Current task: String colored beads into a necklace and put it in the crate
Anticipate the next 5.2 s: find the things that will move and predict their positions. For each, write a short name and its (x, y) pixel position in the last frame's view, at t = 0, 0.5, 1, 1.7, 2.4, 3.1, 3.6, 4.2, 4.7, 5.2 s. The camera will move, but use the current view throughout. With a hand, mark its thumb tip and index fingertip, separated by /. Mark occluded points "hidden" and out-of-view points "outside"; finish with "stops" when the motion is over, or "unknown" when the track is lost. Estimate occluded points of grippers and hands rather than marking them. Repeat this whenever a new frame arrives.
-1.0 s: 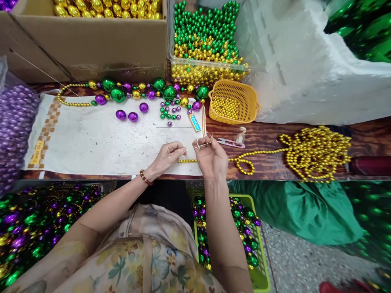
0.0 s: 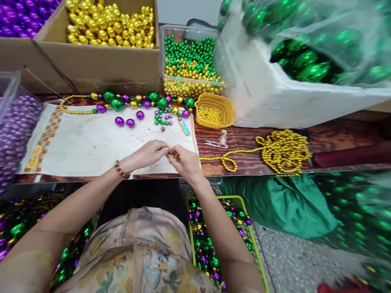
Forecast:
short gold bead strand: (177, 155) (179, 157) (147, 146) (99, 174) (85, 172) (84, 173) (83, 174) (81, 172) (80, 172) (86, 161)
long gold bead chain: (283, 152) (291, 152) (255, 152) (168, 158) (147, 157) (165, 143) (167, 144) (150, 151) (138, 165) (203, 146)
left hand: (171, 150)/(169, 157) (160, 156)/(155, 160) (99, 146)/(98, 151) (47, 180)/(54, 179) (42, 178)/(48, 179) (42, 179)/(44, 180) (43, 179)/(43, 179) (43, 179)/(43, 180) (45, 177)/(47, 180) (59, 164)/(57, 156)
right hand: (170, 154)/(170, 153) (197, 162)/(194, 162) (205, 144)/(209, 146) (145, 175)/(145, 171) (140, 173)/(142, 173) (134, 173)/(137, 172) (134, 173)/(135, 177) (133, 174)/(136, 178) (130, 173)/(137, 175) (136, 166)/(138, 168)

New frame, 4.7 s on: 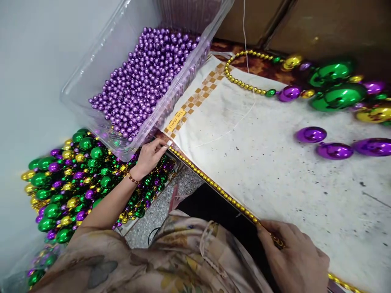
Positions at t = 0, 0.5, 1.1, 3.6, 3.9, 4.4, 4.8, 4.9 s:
short gold bead strand: (211, 183) (246, 196) (318, 274) outside stops
left hand: (166, 145)/(165, 148) (190, 150)/(191, 137) outside/(327, 284) outside unknown
right hand: (258, 221)/(257, 222) (296, 242)/(296, 245) unknown

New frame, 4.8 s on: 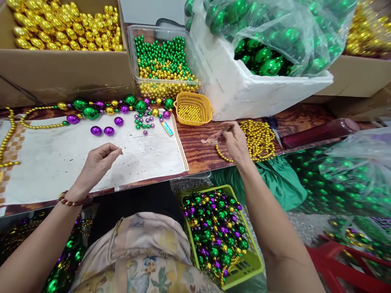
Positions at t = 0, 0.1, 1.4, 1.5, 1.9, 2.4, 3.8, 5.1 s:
pink thread snips: (221, 136) (225, 139) (213, 151) (208, 149) (170, 165) (179, 150) (194, 135) (194, 135)
white thread: (123, 154) (126, 156) (151, 158) (149, 159) (147, 161) (144, 159) (165, 216) (146, 164)
left hand: (122, 150)/(121, 155) (125, 153)/(124, 158) (114, 158)/(113, 164) (112, 159)/(112, 165) (108, 160)/(109, 165) (103, 161)/(104, 166) (127, 167)/(129, 164) (144, 167)/(145, 168)
right hand: (221, 133)/(215, 129) (232, 138)/(229, 134) (212, 153)/(215, 154) (206, 153)/(209, 150) (171, 167)/(171, 165) (178, 153)/(178, 151) (171, 210)/(175, 210) (145, 159)/(147, 162)

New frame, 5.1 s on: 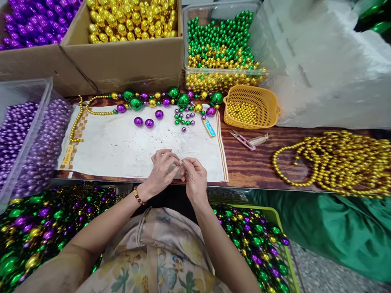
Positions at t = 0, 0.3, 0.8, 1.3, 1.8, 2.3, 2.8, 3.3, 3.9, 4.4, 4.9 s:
long beading needle: (187, 133) (187, 133) (187, 133) (187, 133) (187, 133) (187, 135) (188, 138) (188, 142) (182, 169) (180, 172) (179, 174)
white thread: (182, 164) (193, 155) (183, 155) (201, 167) (192, 167) (197, 161) (208, 179) (199, 168) (184, 169) (182, 172) (181, 175)
left hand: (179, 167)/(179, 167) (187, 148)/(184, 152) (159, 144)/(161, 144) (181, 167)/(184, 166) (188, 163)/(185, 165) (195, 156)/(195, 156) (200, 131)/(201, 132) (192, 139)/(193, 135) (180, 171)/(183, 169) (181, 172)/(183, 171) (182, 173)/(183, 173)
right hand: (183, 160)/(183, 163) (200, 157)/(200, 161) (203, 163)/(201, 166) (219, 166)/(218, 169) (200, 168)/(195, 169) (206, 161)/(205, 165) (213, 176)/(210, 178) (203, 168)/(200, 171) (184, 172)/(184, 178) stops

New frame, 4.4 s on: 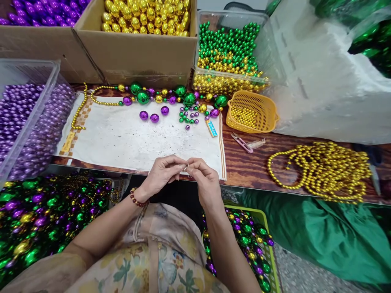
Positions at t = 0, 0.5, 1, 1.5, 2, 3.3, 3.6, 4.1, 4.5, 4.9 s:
long beading needle: (185, 166) (184, 168) (184, 168) (183, 169) (184, 169) (194, 171) (191, 170) (211, 155) (199, 152) (189, 149)
white thread: (188, 165) (187, 168) (188, 171) (187, 172) (188, 174) (225, 201) (191, 173) hidden hidden hidden
left hand: (187, 165)/(187, 165) (189, 166)/(188, 166) (188, 166)/(189, 166) (188, 166)/(188, 166) (185, 167)/(189, 167) (190, 173)/(194, 174) (189, 172)/(189, 173) (181, 119)/(183, 118) (183, 118)/(182, 116) (177, 120)/(182, 119)
right hand: (187, 167)/(187, 173) (188, 167)/(188, 173) (188, 167)/(188, 173) (187, 168)/(187, 173) (187, 168)/(187, 173) (242, 205)/(245, 208) (195, 173)/(186, 169) (213, 175)/(209, 175) (203, 169)/(198, 167) (196, 167)/(190, 164)

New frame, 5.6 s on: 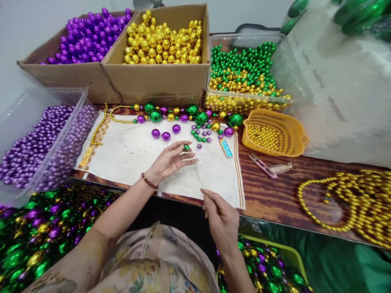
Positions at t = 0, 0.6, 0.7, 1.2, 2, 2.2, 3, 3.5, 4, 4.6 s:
long beading needle: (197, 173) (194, 174) (194, 173) (190, 165) (180, 170) (179, 170) (183, 171) (181, 171) (179, 172) (176, 170)
small green bead: (186, 148) (186, 150) (187, 153) (195, 182) (184, 188) (182, 190) (183, 184) (182, 185) (178, 184) (177, 182)
large purple oval bead: (155, 133) (155, 133) (155, 133) (155, 133) (174, 145) (174, 144) (181, 153) (177, 151) (177, 153) (173, 151)
left hand: (187, 146)/(190, 143) (187, 151)/(189, 143) (189, 155)/(191, 145) (154, 138)/(155, 127) (175, 147)/(175, 137) (174, 143)/(174, 135) (180, 153)/(181, 144) (175, 148)/(178, 142) (178, 154)/(178, 144) (174, 151)/(175, 142)
right hand: (207, 196)/(199, 191) (202, 196)/(197, 191) (201, 194)/(195, 190) (197, 190)/(192, 189) (185, 197)/(180, 195) (185, 197)/(180, 196) (184, 192)/(180, 190) (183, 193)/(177, 193) (179, 190)/(173, 190) (177, 190)/(172, 189)

